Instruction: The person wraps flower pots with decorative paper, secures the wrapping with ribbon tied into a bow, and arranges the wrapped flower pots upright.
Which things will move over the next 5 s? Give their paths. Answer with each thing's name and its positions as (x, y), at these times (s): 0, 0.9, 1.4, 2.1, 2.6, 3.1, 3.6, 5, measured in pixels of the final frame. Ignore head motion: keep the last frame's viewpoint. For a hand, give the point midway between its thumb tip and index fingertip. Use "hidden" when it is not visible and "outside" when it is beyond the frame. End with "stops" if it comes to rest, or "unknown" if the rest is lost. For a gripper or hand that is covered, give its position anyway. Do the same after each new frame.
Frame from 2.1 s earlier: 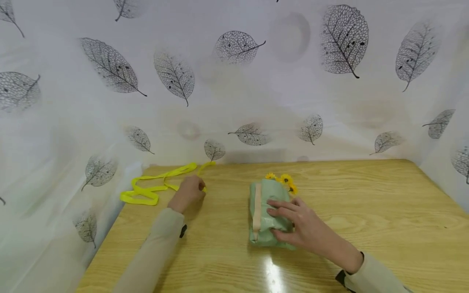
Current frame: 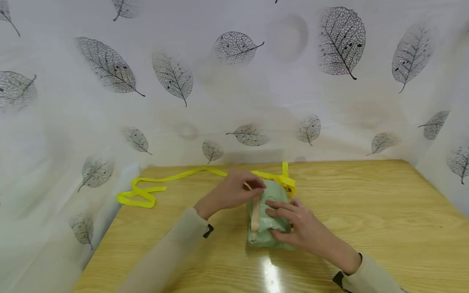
yellow ribbon: (196, 170) (196, 170) (196, 170) (196, 170) (201, 168) (212, 174) (233, 178) hidden
left hand: (265, 191) (264, 233) (268, 229) (269, 228) (269, 229) (269, 229) (268, 229) (270, 224)
right hand: (266, 223) (268, 223) (276, 220) (295, 185) (292, 172) (316, 153) (351, 153) unknown

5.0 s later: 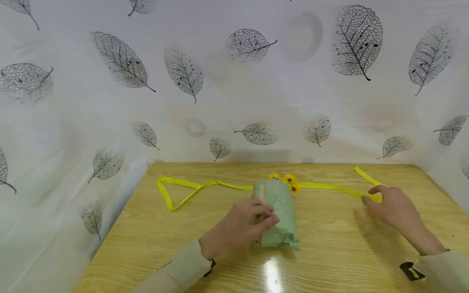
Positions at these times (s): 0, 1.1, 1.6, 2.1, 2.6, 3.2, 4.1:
sunflower pot wrapped in green paper: (276, 212) (274, 211) (275, 208) (273, 184) (269, 179) (274, 200) (275, 200)
left hand: (277, 224) (265, 217) (265, 216) (264, 193) (262, 187) (265, 210) (265, 206)

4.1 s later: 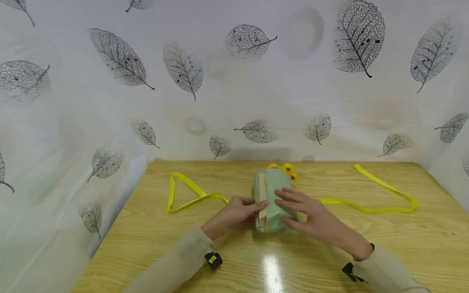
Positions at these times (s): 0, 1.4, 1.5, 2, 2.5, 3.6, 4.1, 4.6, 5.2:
yellow ribbon: (324, 200) (317, 200) (317, 200) (318, 200) (316, 200) (273, 187) (259, 188) (251, 182) (266, 182)
left hand: (265, 205) (193, 185) (192, 188) (184, 173) (206, 169) (262, 171) (239, 191) (234, 160) (269, 160)
right hand: (279, 211) (269, 213) stops

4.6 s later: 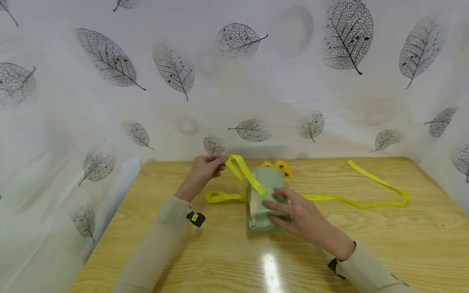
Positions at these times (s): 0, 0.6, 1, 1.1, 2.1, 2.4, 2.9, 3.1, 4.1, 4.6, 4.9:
yellow ribbon: (245, 181) (260, 181) (265, 184) (265, 184) (272, 187) (272, 187) (274, 187) (273, 187) (290, 197) (282, 196) (275, 196)
left hand: (228, 159) (262, 158) (251, 186) (253, 193) (260, 211) stops
right hand: (265, 213) (264, 213) (264, 213) (263, 214) (268, 212) (272, 208) (284, 174) (284, 178) (345, 198) unknown

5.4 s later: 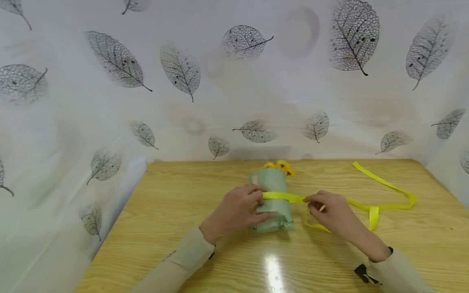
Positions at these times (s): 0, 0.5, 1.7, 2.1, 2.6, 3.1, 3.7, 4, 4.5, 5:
yellow ribbon: (292, 198) (293, 196) (297, 197) (300, 197) (300, 197) (292, 196) (281, 193) (293, 198) stops
left hand: (266, 213) (261, 213) (274, 206) stops
right hand: (307, 205) (340, 208) (404, 190) (378, 160) (342, 140) (288, 149) (285, 191) (294, 180) (289, 179) (266, 168)

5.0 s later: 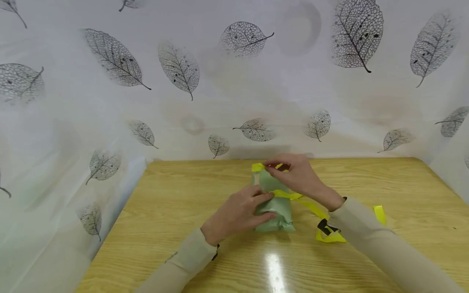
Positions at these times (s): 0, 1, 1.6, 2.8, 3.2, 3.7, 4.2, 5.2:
yellow ribbon: (292, 196) (278, 179) (273, 180) (262, 190) (265, 191) (264, 191) (261, 195) (267, 195)
left hand: (275, 209) (275, 208) (267, 203) (234, 198) (201, 218) (196, 210) (193, 202) (261, 198)
right hand: (266, 167) (282, 194) (281, 200) (272, 208) (273, 209) (273, 209) (272, 211) (279, 202)

